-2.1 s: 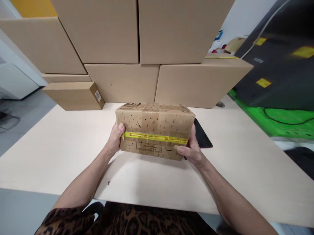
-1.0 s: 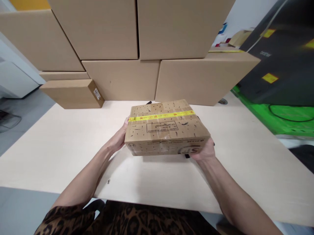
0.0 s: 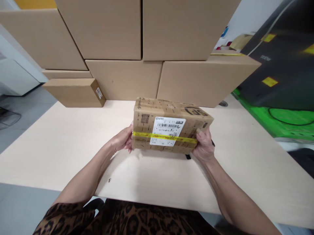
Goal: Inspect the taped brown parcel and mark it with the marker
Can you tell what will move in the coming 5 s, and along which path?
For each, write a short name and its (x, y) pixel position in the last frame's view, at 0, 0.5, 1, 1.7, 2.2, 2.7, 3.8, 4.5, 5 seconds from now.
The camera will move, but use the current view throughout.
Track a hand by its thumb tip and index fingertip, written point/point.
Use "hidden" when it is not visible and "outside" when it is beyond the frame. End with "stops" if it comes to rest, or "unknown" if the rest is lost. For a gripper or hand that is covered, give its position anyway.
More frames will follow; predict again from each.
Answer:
brown parcel with yellow tape: (170, 126) (168, 123) (165, 124) (168, 121) (168, 121) (168, 123) (161, 118) (157, 116) (158, 141)
left hand: (142, 126)/(133, 139) (142, 126)/(148, 135) (135, 122)/(142, 115) (136, 125)/(139, 110) (139, 147)/(142, 113) (145, 150)/(143, 114) (132, 117)/(140, 119) (128, 115)/(137, 116) (127, 117)/(139, 120)
right hand: (195, 129)/(197, 110) (188, 127)/(190, 113) (183, 126)/(185, 115) (194, 120)/(185, 119) (193, 121)/(186, 120) (195, 122)/(188, 119) (196, 122)/(186, 114) (180, 135)/(184, 113) (174, 150)/(192, 119)

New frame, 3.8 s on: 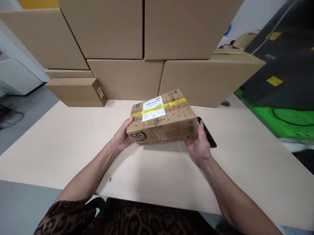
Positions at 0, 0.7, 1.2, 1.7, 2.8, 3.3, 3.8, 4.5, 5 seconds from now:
brown parcel with yellow tape: (162, 117) (158, 115) (159, 140) (166, 117) (160, 119) (160, 121) (160, 131) (171, 134) (164, 130)
left hand: (133, 117)/(142, 119) (129, 114)/(138, 115) (128, 117)/(140, 119) (127, 122)/(136, 118) unknown
right hand: (198, 122)/(187, 113) (182, 134)/(186, 112) (175, 150)/(194, 119) unknown

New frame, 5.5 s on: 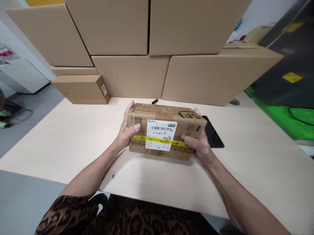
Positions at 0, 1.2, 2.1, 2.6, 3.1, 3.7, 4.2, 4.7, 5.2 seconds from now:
brown parcel with yellow tape: (166, 131) (166, 115) (150, 118) (173, 118) (169, 115) (172, 117) (171, 118) (170, 118) (163, 120)
left hand: (140, 125)/(133, 101) (142, 143)/(138, 105) unknown
right hand: (182, 137)/(191, 109) (192, 118)/(181, 118) (166, 134)/(168, 148) (185, 123)/(177, 125) (188, 125)/(173, 126) (188, 121)/(177, 123) (190, 122)/(176, 122) (189, 123)/(176, 123) (187, 124)/(180, 120)

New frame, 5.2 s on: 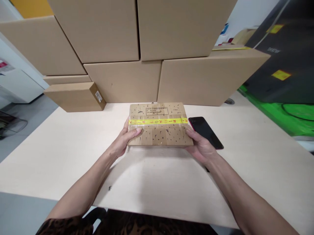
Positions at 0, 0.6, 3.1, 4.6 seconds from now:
brown parcel with yellow tape: (159, 125) (164, 126) (165, 116) (167, 121)
left hand: (142, 126)/(141, 116) (138, 135)/(139, 115) (131, 119)/(145, 127) (140, 135)/(145, 118)
right hand: (184, 127)/(177, 123) (205, 114)/(180, 119) (202, 142)/(201, 114) (190, 139)/(199, 121)

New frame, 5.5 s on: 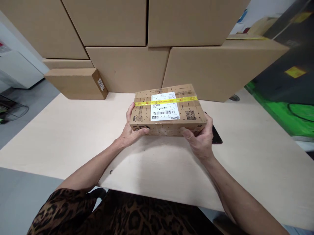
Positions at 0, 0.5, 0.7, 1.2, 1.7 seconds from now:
brown parcel with yellow tape: (168, 111) (173, 115) (173, 117) (154, 110) (154, 114)
left hand: (148, 131)/(133, 101) (143, 141)/(138, 101) (142, 125)/(143, 103) (148, 134)/(130, 101) (147, 133)/(157, 123)
right hand: (181, 130)/(195, 109) (189, 121)/(187, 111) (188, 125)/(193, 108) (186, 128)/(190, 108) (166, 136)/(170, 116)

